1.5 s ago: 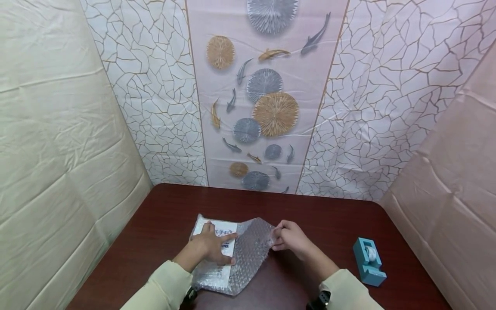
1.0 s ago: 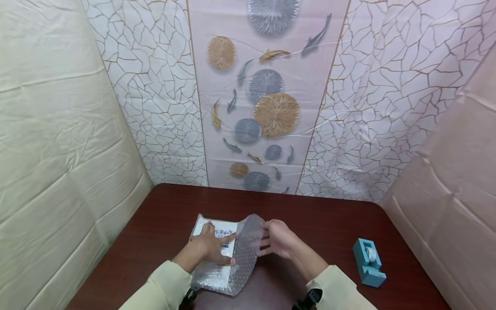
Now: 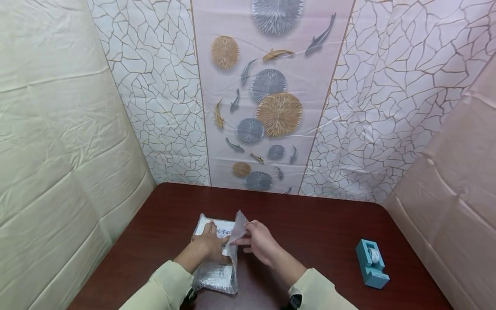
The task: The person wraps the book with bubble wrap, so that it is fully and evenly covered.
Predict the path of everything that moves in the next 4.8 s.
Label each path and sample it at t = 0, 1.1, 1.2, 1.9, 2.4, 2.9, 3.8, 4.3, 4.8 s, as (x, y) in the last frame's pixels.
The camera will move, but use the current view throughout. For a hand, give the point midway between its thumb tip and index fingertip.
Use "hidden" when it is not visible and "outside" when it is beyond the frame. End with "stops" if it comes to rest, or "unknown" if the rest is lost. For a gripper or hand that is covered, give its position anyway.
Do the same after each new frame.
clear bubble wrap sheet: (228, 260) (225, 259) (225, 258) (219, 262) (216, 260) (216, 259) stops
left hand: (236, 248) (232, 245) (232, 245) (231, 243) (236, 239) (230, 235) (223, 226) (224, 229) (222, 226)
right hand: (249, 227) (245, 232) (245, 232) (242, 234) (241, 234) (235, 232) (228, 248) (226, 253) (231, 246)

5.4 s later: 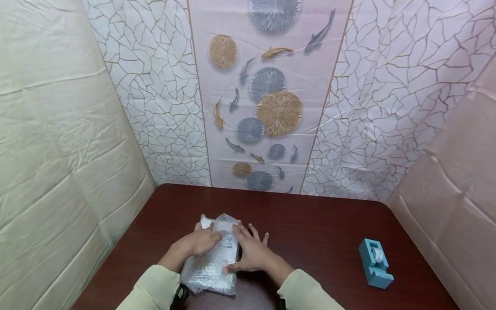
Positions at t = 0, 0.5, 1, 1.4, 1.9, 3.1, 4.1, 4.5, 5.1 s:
left hand: (225, 230) (224, 225) (224, 218) (235, 216) (254, 225) (247, 230) (230, 232) stops

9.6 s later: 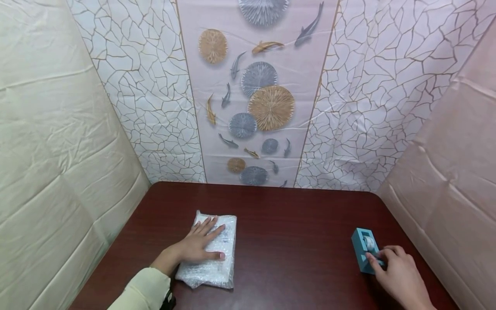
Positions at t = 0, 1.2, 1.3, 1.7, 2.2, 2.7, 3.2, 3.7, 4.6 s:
piece of clear tape: hidden hidden hidden hidden (376, 258) (378, 260) (379, 262) (379, 266) (380, 270)
right hand: (376, 256) (375, 255) (375, 254) (377, 254) (378, 256) (378, 258) (379, 259) (380, 264) (380, 268)

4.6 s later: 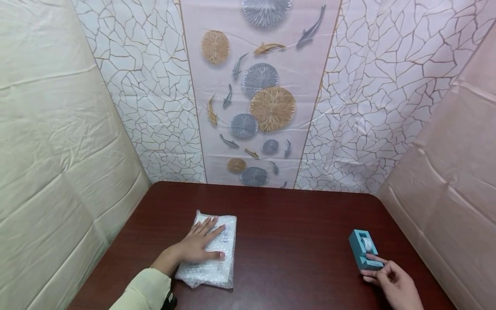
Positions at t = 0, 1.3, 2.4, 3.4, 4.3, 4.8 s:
piece of clear tape: (380, 271) (345, 237) (307, 229) (273, 226) (248, 232) (236, 243)
right hand: (379, 269) (347, 240) (313, 237) (280, 240) (253, 244) (237, 246)

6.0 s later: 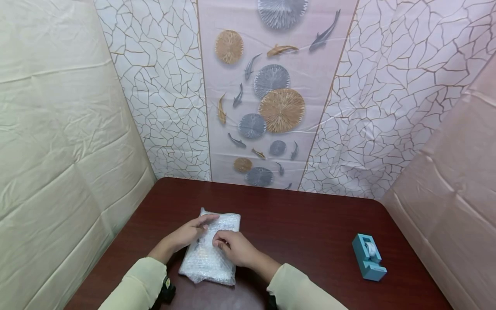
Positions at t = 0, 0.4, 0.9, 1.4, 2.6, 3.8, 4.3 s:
piece of clear tape: (215, 242) (208, 241) (202, 241) (201, 240) (200, 239) hidden hidden

